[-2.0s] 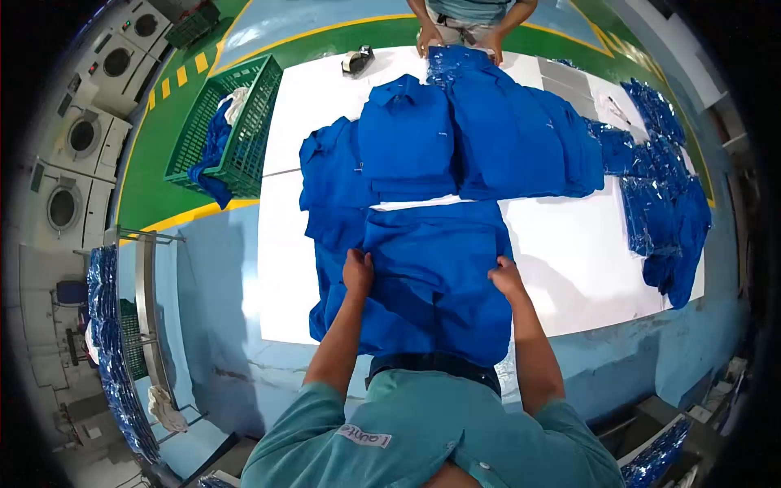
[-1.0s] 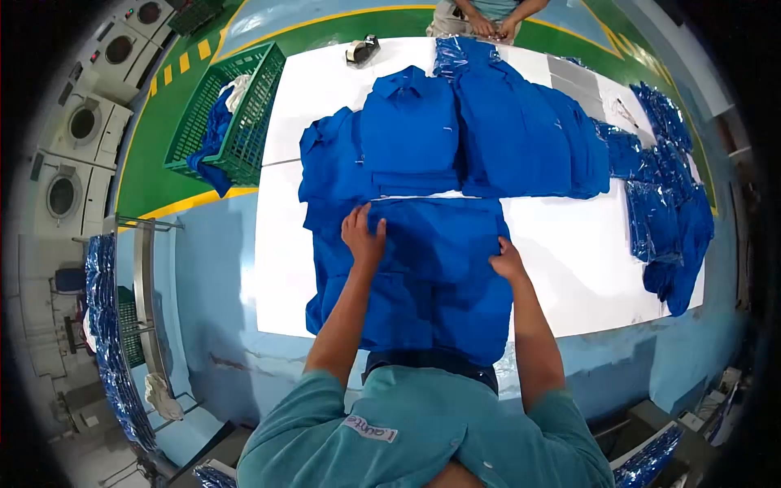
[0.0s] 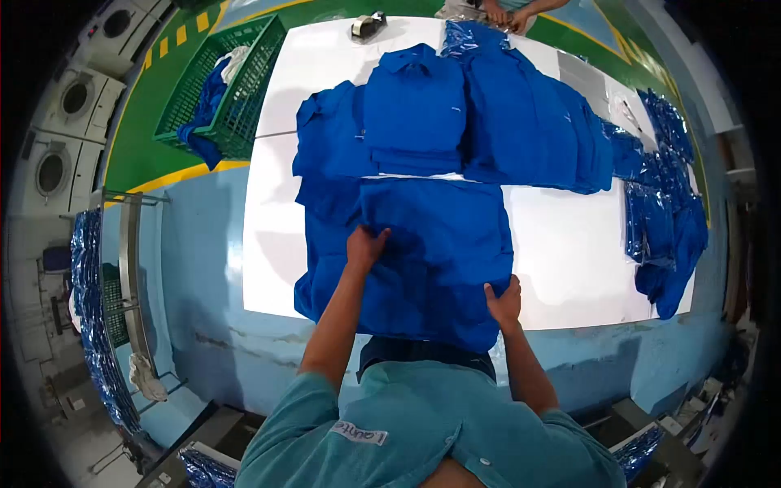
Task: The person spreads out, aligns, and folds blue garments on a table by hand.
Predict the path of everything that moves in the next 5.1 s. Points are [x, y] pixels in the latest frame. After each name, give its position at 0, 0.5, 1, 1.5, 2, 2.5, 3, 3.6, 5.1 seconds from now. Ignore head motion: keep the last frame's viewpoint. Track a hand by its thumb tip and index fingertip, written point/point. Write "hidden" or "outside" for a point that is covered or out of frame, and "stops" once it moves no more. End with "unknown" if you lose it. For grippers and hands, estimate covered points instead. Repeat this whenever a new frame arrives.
blue work garment: [415, 259] [423, 256] [419, 254] [412, 254] [405, 259] [410, 270] [420, 287] [422, 271] [398, 244]
left hand: [379, 227]/[369, 227] [356, 195]/[353, 199] [341, 208]/[333, 213] [361, 231]/[339, 229] [338, 342]/[328, 337] [363, 351]/[352, 340] [366, 386]/[368, 383] [322, 287]/[325, 281] [337, 233]/[329, 233]
right hand: [493, 285]/[510, 275] [500, 284]/[517, 277] [504, 284]/[519, 277] [502, 285]/[515, 278] [492, 322]/[499, 316] [502, 319]/[509, 309] [508, 337]/[506, 327] [518, 278]/[508, 275] [443, 256]/[446, 242]

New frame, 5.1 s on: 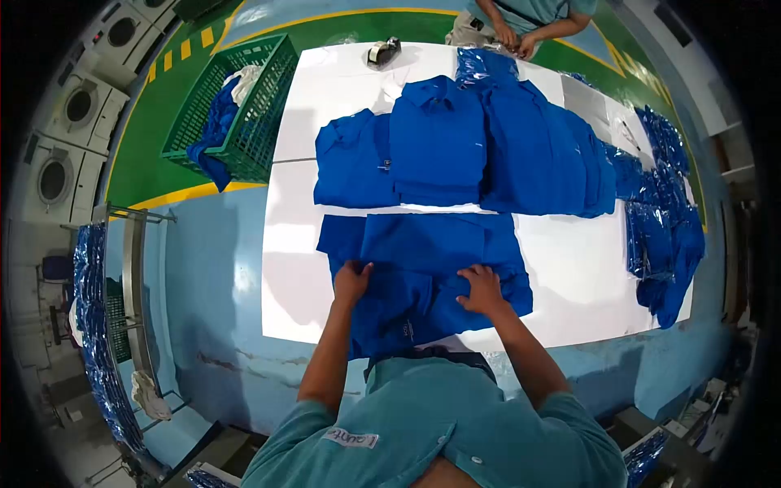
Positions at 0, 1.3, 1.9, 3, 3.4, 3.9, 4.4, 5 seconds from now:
blue work garment: [425, 274] [421, 277] [426, 277] [421, 275] [433, 292] [437, 310] [434, 321] [428, 311]
left hand: [365, 264]/[356, 263] [366, 257]/[368, 223] [347, 215]/[339, 222] [341, 212]/[355, 197] [350, 329]/[365, 311] [370, 370]/[372, 362] [400, 365]/[393, 360] [366, 315]/[348, 304]
right hand: [466, 285]/[469, 271] [503, 244]/[500, 233] [512, 267]/[511, 253] [500, 245]/[494, 232] [523, 286]/[517, 273] [531, 304]/[529, 300] [440, 362]/[432, 337] [406, 311]/[411, 303]

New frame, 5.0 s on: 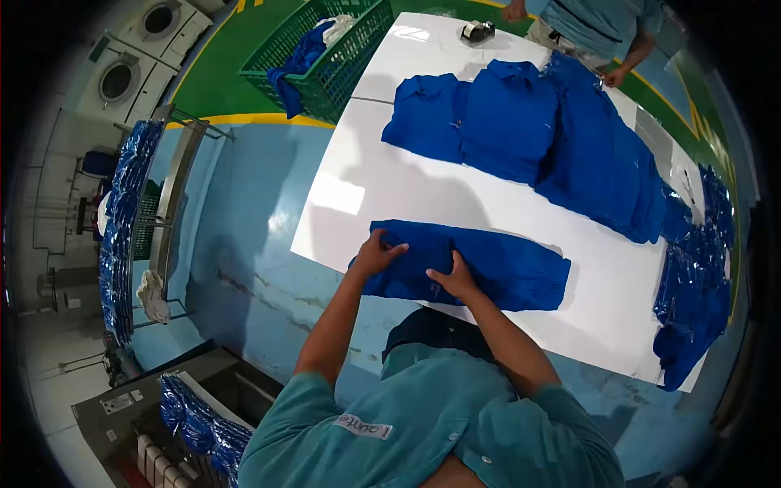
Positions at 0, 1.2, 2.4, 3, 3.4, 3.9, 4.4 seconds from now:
blue work garment: [461, 265] [467, 267] [436, 255] [430, 254] [427, 252] [474, 226] [474, 237]
left hand: [401, 249]/[386, 235] [429, 278]/[421, 251] [453, 237]/[473, 239] [386, 246]/[376, 238] [402, 235]/[408, 242] [446, 209]/[455, 215] [465, 241]/[446, 241]
right hand: [440, 258]/[446, 254] [545, 274]/[568, 269] [469, 299]/[485, 262] [465, 274]/[478, 260] [456, 276]/[461, 246] [473, 290]/[463, 276] [488, 274]/[484, 274]

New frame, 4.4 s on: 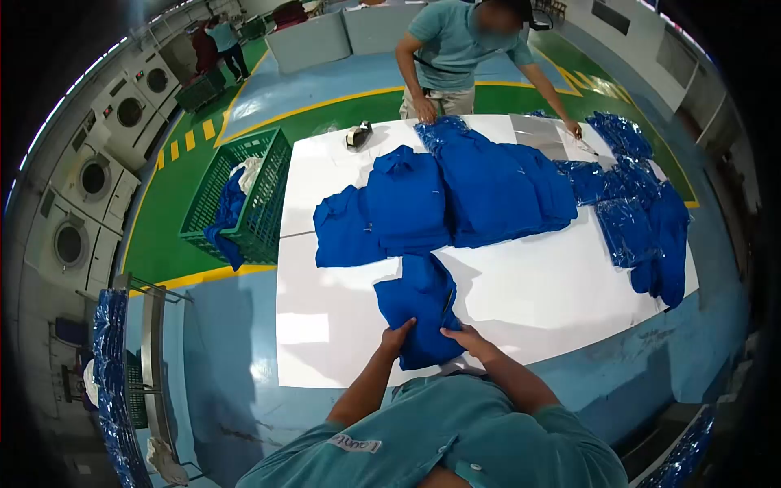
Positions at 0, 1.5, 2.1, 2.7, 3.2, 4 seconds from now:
blue work garment: [420, 311] [475, 315] [508, 273] [521, 293] [489, 145] [477, 171]
left hand: [412, 318]/[400, 325] [490, 314]/[475, 307] [542, 310]/[513, 274] [550, 276]/[518, 266] [500, 153]/[472, 153] unknown
right hand: [445, 333]/[444, 335] [519, 321]/[510, 298] [565, 316]/[564, 287] [566, 293]/[560, 265] [539, 158]/[541, 157] unknown

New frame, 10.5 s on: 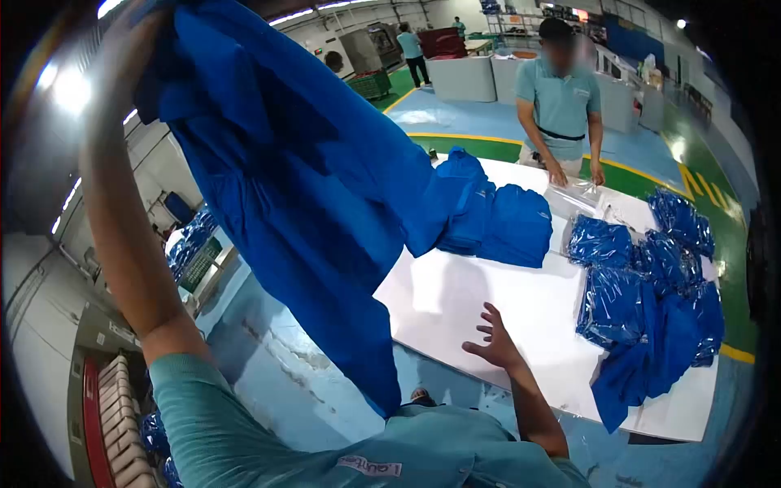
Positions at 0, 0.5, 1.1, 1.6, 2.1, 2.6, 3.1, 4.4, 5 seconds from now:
blue work garment: [305, 195] [302, 239] [328, 247] [344, 200] [368, 192] [437, 238] [501, 141] [389, 270] [407, 279]
left hand: [141, 31]/[164, 10] [179, 123]/[182, 119] [349, 296]/[352, 300] [320, 219]/[321, 215] [290, 95]/[278, 107] [345, 161]/[344, 152] [345, 126]/[352, 135] [336, 277]/[323, 270] unknown
right hand: [466, 345]/[490, 302] [372, 193]/[388, 179] [317, 204]/[345, 201] [328, 138]/[359, 129] [511, 127]/[529, 124] [668, 211]/[676, 208] outside [451, 325]/[472, 315] [522, 293]/[531, 297]

